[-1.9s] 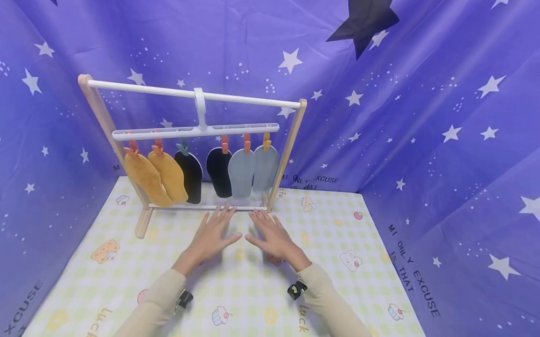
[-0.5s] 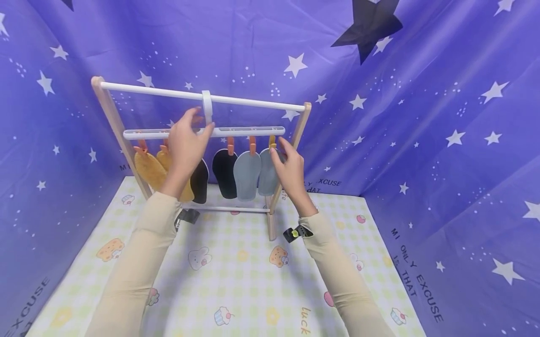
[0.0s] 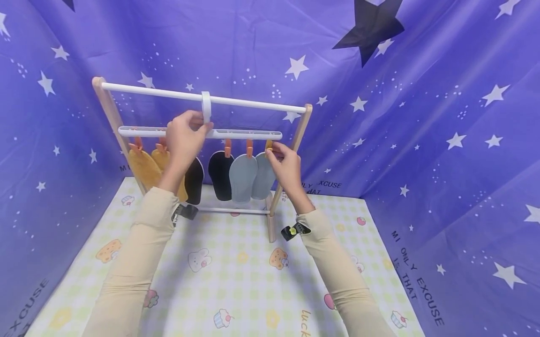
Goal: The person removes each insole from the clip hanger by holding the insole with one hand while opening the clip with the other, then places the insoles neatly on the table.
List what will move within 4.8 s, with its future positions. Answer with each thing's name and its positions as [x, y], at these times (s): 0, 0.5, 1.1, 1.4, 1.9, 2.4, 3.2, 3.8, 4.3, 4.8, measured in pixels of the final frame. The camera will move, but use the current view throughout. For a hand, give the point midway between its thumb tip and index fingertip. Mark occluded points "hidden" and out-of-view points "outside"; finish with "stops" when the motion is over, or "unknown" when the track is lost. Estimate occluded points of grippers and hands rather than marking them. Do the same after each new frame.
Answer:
gray-blue insole: [264, 175] [262, 179] [259, 181] [258, 182] [259, 181] [260, 184] [259, 191] [267, 192] [269, 195] [268, 197]
left hand: [214, 119] [212, 120] [207, 121] [206, 121] [211, 124] [265, 155] [270, 149] stops
right hand: [275, 146] [274, 149] [270, 150] [270, 151] [271, 156] [275, 170] [278, 180] [285, 179] stops

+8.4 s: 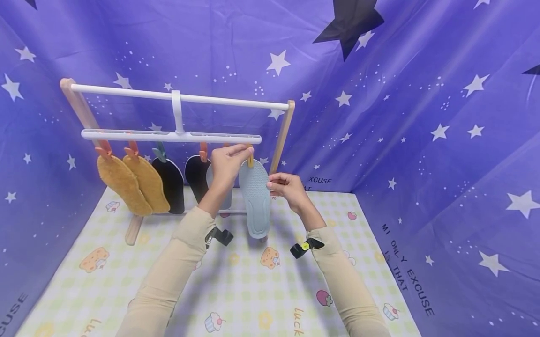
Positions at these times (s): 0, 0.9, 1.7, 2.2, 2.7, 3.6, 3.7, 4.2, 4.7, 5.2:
gray-blue insole: [256, 198] [258, 198] [260, 199] [264, 196] [269, 191] [288, 185] [290, 185] [293, 188] [291, 197] [287, 209]
right hand: [274, 183] [275, 182] [277, 182] [282, 181] [288, 177] [310, 170] [311, 170] [316, 175] [312, 185] [304, 195]

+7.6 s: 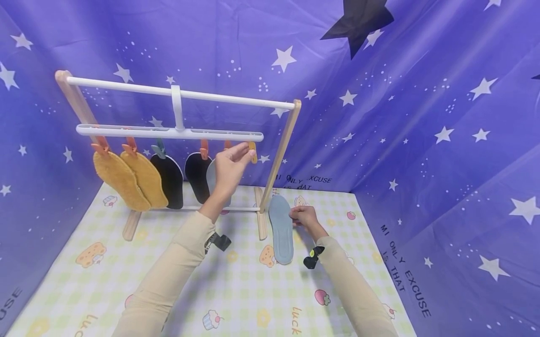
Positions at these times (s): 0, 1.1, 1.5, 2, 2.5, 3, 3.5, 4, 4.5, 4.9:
left hand: [258, 147] [258, 147] [258, 147] [259, 147] [259, 147] [259, 147] [260, 147] [258, 146] [238, 139] [237, 134]

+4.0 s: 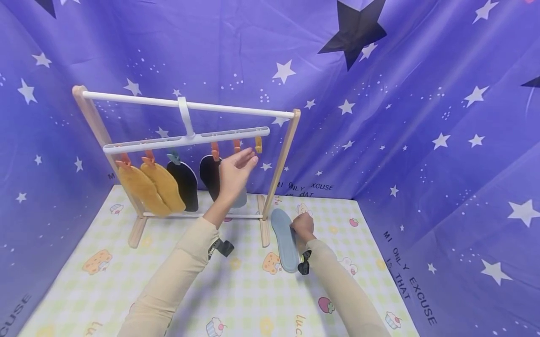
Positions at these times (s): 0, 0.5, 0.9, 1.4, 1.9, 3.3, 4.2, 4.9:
left hand: [260, 153] [241, 147] [240, 143] [244, 141] [246, 145] [244, 150] stops
right hand: [301, 228] [303, 228] [301, 226] [303, 198] [285, 178] [255, 187] [252, 192] [250, 193]

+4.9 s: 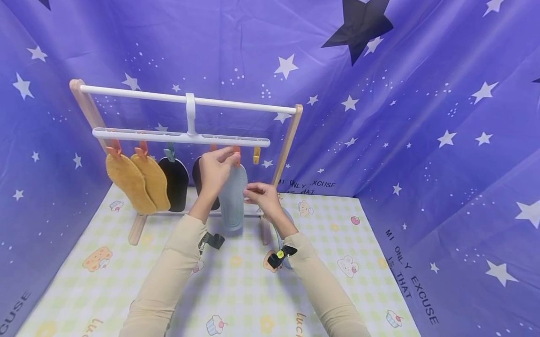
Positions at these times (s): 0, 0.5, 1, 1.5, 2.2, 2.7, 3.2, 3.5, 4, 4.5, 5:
gray-blue insole: [233, 197] [234, 197] [235, 197] [236, 197] [235, 198] [236, 199] [236, 199] [239, 198] [245, 199] [257, 200] [275, 200]
right hand: [251, 191] [251, 191] [252, 191] [253, 192] [253, 192] [254, 193] [255, 192] [257, 192] [264, 192] [275, 194] [293, 194]

